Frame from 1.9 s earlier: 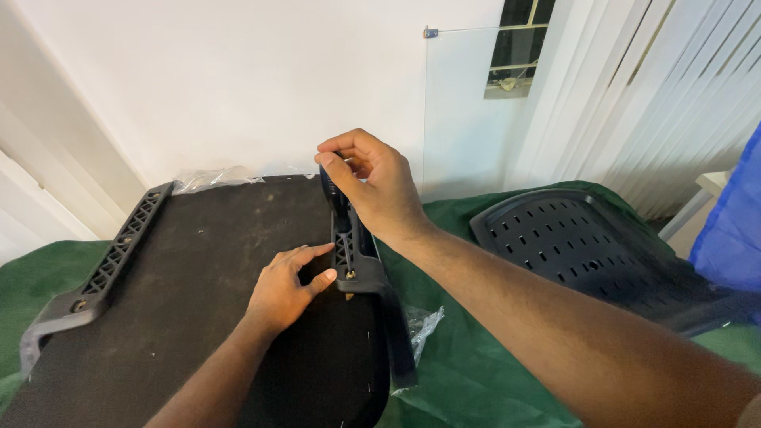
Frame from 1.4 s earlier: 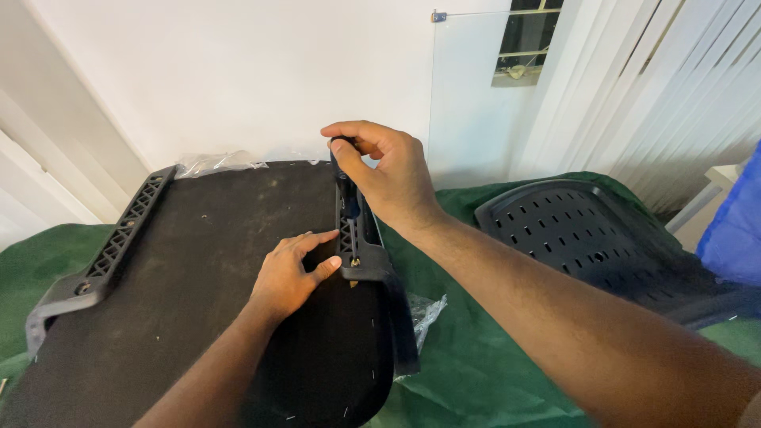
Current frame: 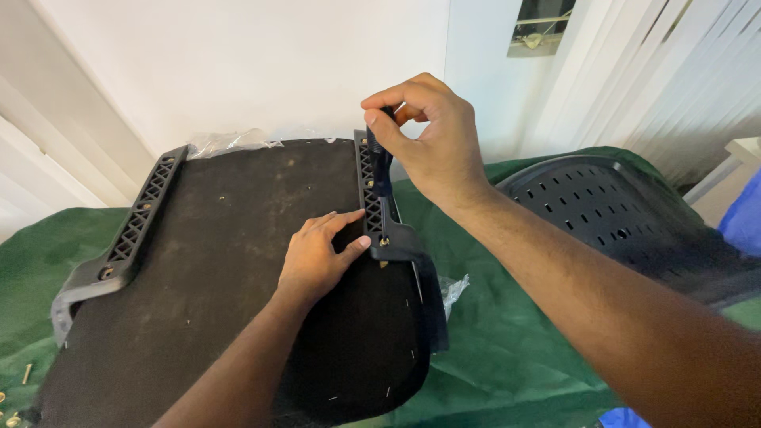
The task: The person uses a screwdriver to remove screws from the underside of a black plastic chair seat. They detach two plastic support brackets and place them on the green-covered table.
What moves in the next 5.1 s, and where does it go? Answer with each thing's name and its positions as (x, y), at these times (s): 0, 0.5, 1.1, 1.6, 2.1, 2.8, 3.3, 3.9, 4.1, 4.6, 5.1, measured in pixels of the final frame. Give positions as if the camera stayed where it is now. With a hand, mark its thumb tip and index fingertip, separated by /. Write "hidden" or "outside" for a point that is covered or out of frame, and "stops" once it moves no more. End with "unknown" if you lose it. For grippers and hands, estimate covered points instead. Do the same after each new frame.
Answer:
black-handled screwdriver: (383, 175) (377, 178) (368, 178) (370, 175) (371, 176) (366, 179) (373, 175) stops
right hand: (367, 118)/(366, 112) (359, 117)/(367, 111) (350, 122)/(355, 106) (348, 124)/(358, 109) (352, 119)/(358, 106) (349, 122)/(350, 111) (361, 116)/(362, 98) (369, 115)/(368, 96) (364, 115)/(362, 102) (370, 116)/(367, 103) (378, 115)/(369, 106)

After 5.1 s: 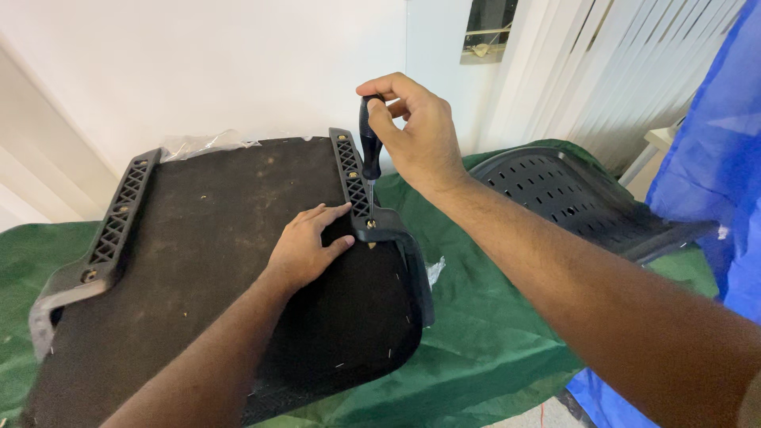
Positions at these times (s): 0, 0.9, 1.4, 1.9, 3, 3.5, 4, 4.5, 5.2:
right hand: (371, 106)/(361, 98) (361, 108)/(358, 97) (364, 104)/(367, 94) (366, 106)/(367, 94) (355, 106)/(356, 101) (354, 109)/(359, 101) (359, 107)/(359, 91) (362, 106)/(358, 98) (355, 105)/(360, 101)

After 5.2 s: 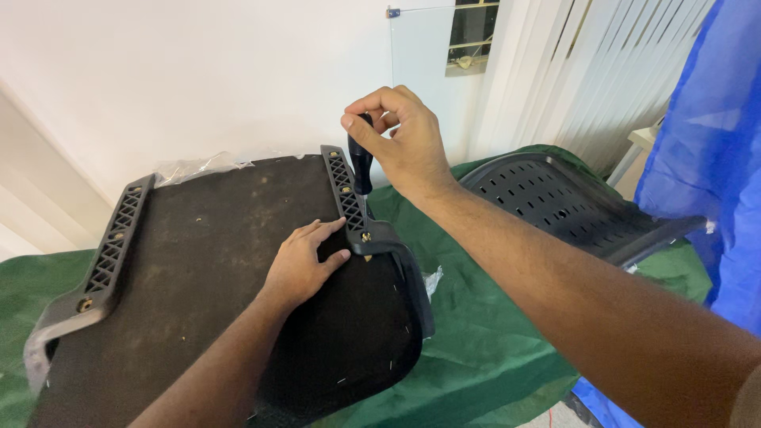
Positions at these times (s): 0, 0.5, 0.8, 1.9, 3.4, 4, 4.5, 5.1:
right hand: (345, 122)/(350, 117) (346, 124)/(348, 119) (349, 125)/(342, 121) (352, 126)/(347, 122) (340, 121)/(334, 120) (348, 118)/(343, 115) stops

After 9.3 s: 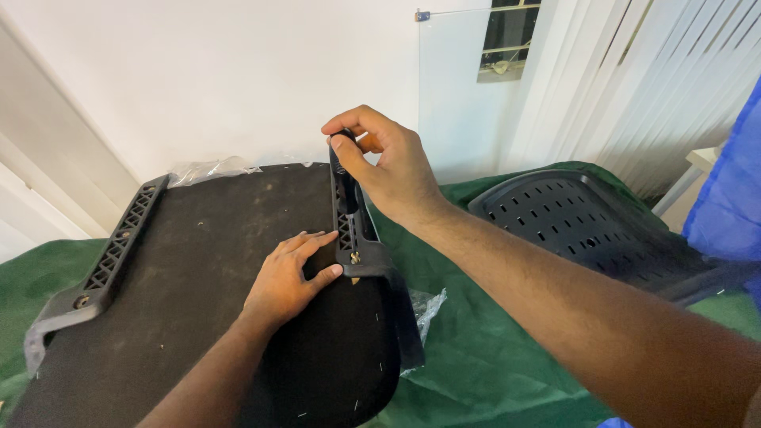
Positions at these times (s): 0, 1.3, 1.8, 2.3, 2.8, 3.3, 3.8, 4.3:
black-handled screwdriver: (347, 193) (344, 194) (339, 195) (341, 195) (339, 192) (351, 189) (322, 207) (120, 307)
brass screw: (354, 257) (354, 257) (354, 257) (354, 257) (354, 257) (351, 248) (294, 250) (21, 349)
left hand: (341, 271)/(332, 234) (339, 272)/(332, 235) (339, 272)/(332, 234) (340, 269)/(331, 235) (345, 260)/(342, 233) (351, 251)/(346, 246) (294, 244)/(302, 242) (60, 341)/(84, 320)
right hand: (333, 145)/(326, 137) (320, 150)/(316, 137) (316, 151)/(309, 139) (316, 159)/(310, 144) (315, 172)/(311, 135) (332, 156)/(330, 119) (315, 157)/(322, 128) (118, 242)/(153, 216)

